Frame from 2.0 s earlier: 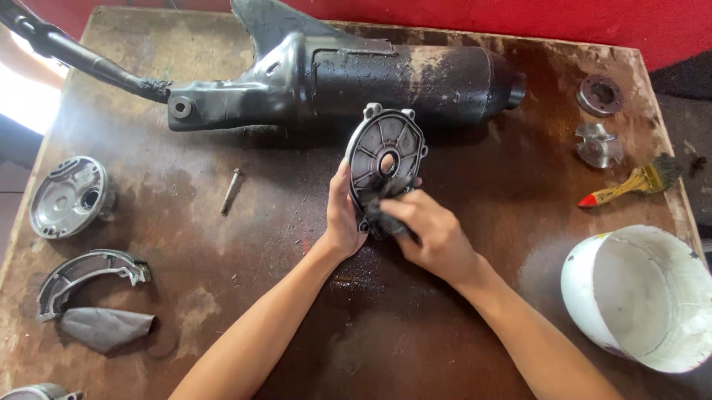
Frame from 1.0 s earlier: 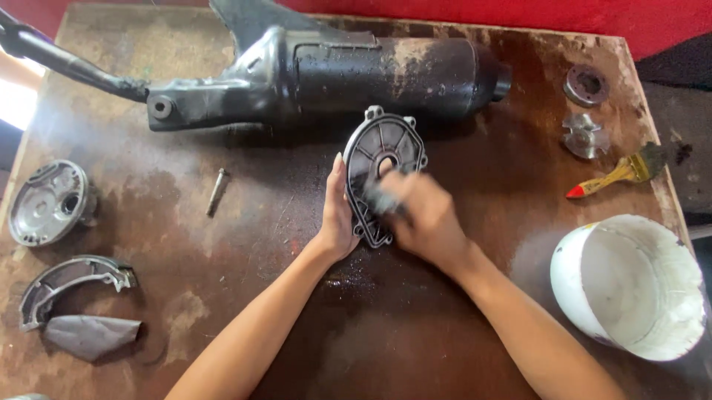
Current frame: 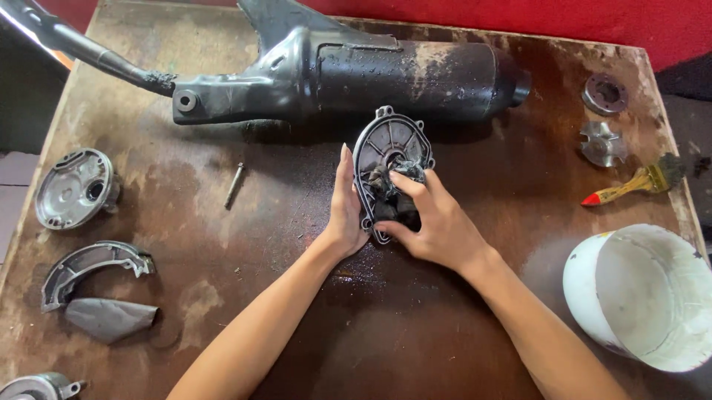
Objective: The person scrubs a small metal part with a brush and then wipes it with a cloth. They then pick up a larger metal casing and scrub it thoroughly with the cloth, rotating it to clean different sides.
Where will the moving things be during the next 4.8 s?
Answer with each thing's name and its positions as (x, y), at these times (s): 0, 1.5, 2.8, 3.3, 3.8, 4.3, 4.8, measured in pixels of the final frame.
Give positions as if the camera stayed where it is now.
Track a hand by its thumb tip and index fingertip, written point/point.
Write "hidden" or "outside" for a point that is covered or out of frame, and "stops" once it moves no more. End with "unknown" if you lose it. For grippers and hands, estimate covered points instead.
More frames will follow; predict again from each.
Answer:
ribbed metal gearbox cover: (390, 173) (402, 182) (384, 170) (386, 168) stops
dirty dark grey rag: (398, 193) (403, 182) (389, 191) (384, 190) (388, 200) (412, 182) (412, 179)
left hand: (341, 150)/(400, 148) (354, 162)/(403, 160) (335, 161)/(366, 150) (344, 155)/(383, 156) (352, 159)/(391, 161) (341, 162)/(368, 150) (340, 155)/(373, 148)
right hand: (380, 230)/(396, 174) (412, 191)/(403, 167) (410, 200)/(408, 188) (398, 208)/(398, 186) (406, 202)/(400, 184) (412, 190)/(414, 178) (407, 190)/(412, 184)

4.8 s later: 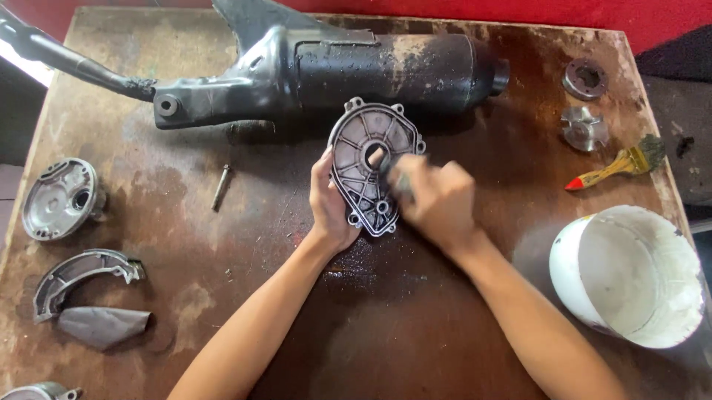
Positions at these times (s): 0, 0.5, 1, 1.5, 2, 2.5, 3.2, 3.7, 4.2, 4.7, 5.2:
ribbed metal gearbox cover: (374, 164) (376, 170) (380, 173) (384, 177) (380, 177) (380, 177) (380, 173) (382, 177) (379, 177) (379, 176) (386, 179)
dirty dark grey rag: (396, 176) (414, 164) (400, 168) (377, 205) (377, 206) (380, 207) (406, 176) (407, 178) (395, 184) (403, 177) (398, 178)
left hand: (325, 155)/(358, 147) (333, 162)/(368, 153) (338, 165)/(377, 158) (340, 167)/(379, 161) (339, 164)/(381, 160) (339, 161)/(379, 158) (343, 153)/(395, 159) (346, 156)/(396, 163) (342, 154)/(395, 157) (338, 154)/(391, 156) (349, 159)/(392, 164)
right hand: (392, 186)/(397, 180) (397, 180)/(402, 169) (396, 179)/(405, 167) (390, 200)/(385, 187) (385, 199)/(387, 188) (384, 200)/(388, 187) (405, 172)/(406, 166) (402, 167)/(410, 156) (395, 174)/(405, 160) (393, 191)/(406, 164) (396, 181)/(400, 162)

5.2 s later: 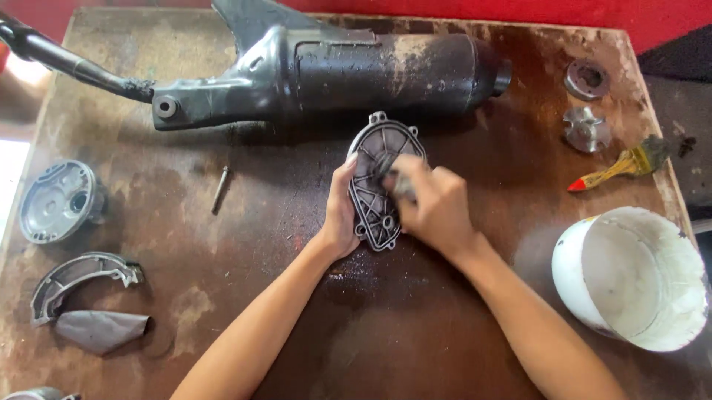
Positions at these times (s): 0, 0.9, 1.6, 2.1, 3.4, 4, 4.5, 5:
dirty dark grey rag: (397, 178) (379, 199) (404, 171) (404, 164) (378, 205) (381, 200) (381, 211) (384, 211)
left hand: (348, 159)/(392, 164) (338, 158)/(387, 155) (340, 158)/(396, 158) (344, 159)/(401, 167) (333, 160)/(396, 169) (332, 164)/(384, 157) (324, 157)/(365, 142) (331, 159)/(367, 143)
right hand: (396, 180)/(399, 161) (386, 189)/(376, 170) (394, 182)/(396, 166) (394, 179)/(392, 162) (386, 198)/(386, 186) (389, 195)/(382, 175) (402, 202)/(391, 188) (397, 201)/(394, 189)

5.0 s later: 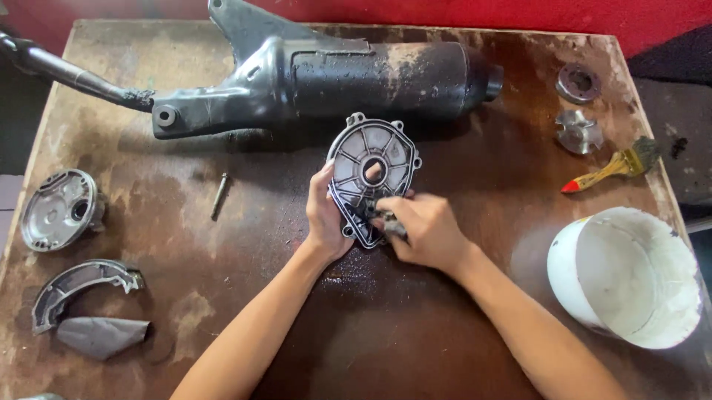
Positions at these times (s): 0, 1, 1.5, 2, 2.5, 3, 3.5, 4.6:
ribbed metal gearbox cover: (372, 178) (353, 165) (372, 173) (376, 172) (378, 177) (379, 177) (387, 181) (371, 175)
dirty dark grey rag: (380, 216) (378, 215) (384, 201) (400, 168) (380, 188) (372, 196) (385, 173) (387, 188)
left hand: (328, 164)/(363, 149) (307, 157)/(369, 136) (326, 166)/(358, 157) (335, 160)/(367, 148) (330, 161)/(366, 149) (333, 163)/(372, 152) (343, 163)/(385, 163) (322, 154)/(366, 146)
right hand: (394, 205)/(391, 193) (380, 217)/(381, 204) (387, 202)/(385, 188) (394, 181)/(392, 167) (387, 188)/(381, 176) (387, 191)/(381, 172) (389, 184)/(387, 161) (394, 191)/(394, 178)

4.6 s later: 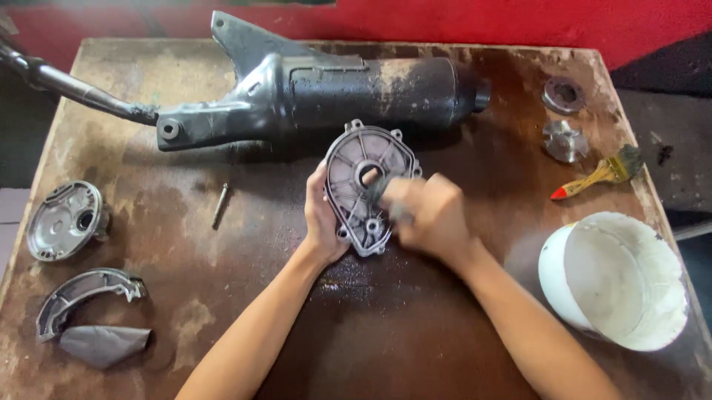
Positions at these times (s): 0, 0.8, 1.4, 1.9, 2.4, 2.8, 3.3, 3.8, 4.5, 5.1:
dirty dark grey rag: (385, 198) (389, 202) (377, 218) (388, 202) (408, 176) (374, 217) (399, 180) (391, 188) (401, 179) (399, 180)
left hand: (322, 165)/(364, 157) (325, 168)/(371, 163) (321, 169)/(353, 154) (326, 167)/(362, 161) (328, 168)/(369, 157) (326, 171)/(369, 166) (335, 172)/(379, 170) (315, 162)/(360, 154) (334, 166)/(374, 162) (335, 168)/(376, 163)
right hand: (392, 201)/(391, 188) (391, 201)/(391, 190) (393, 212)/(384, 206) (391, 203)/(390, 194) (399, 189)/(393, 181) (385, 209)/(379, 198) (394, 186)/(397, 173) (386, 218)/(389, 171) (389, 186)/(398, 175) (391, 182)/(397, 173)

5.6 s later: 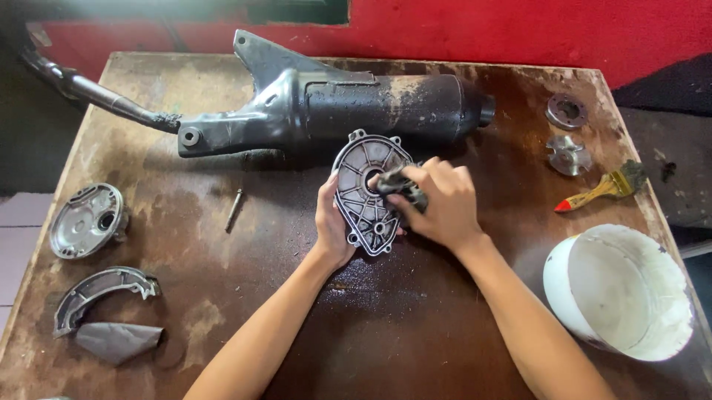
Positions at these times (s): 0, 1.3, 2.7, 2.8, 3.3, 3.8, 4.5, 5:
ribbed metal gearbox cover: (374, 190) (384, 197) (377, 195) (375, 191) (373, 190) (383, 195) stops
dirty dark grey rag: (399, 188) (392, 214) (407, 196) (420, 182) (408, 187) (378, 236) (398, 161) (387, 206)
left hand: (333, 175)/(379, 168) (342, 182)/(375, 176) (335, 180)/(362, 164) (334, 171)/(367, 158) (333, 175)/(368, 164) (341, 174)/(370, 164) (350, 175)/(385, 169) (344, 178)/(371, 170)
right hand: (388, 200)/(401, 174) (383, 212)/(397, 209) (396, 191)/(407, 181) (402, 187)/(410, 179) (394, 192)/(404, 179) (383, 223)/(379, 209) (377, 175)/(383, 156) (380, 202)/(385, 180)

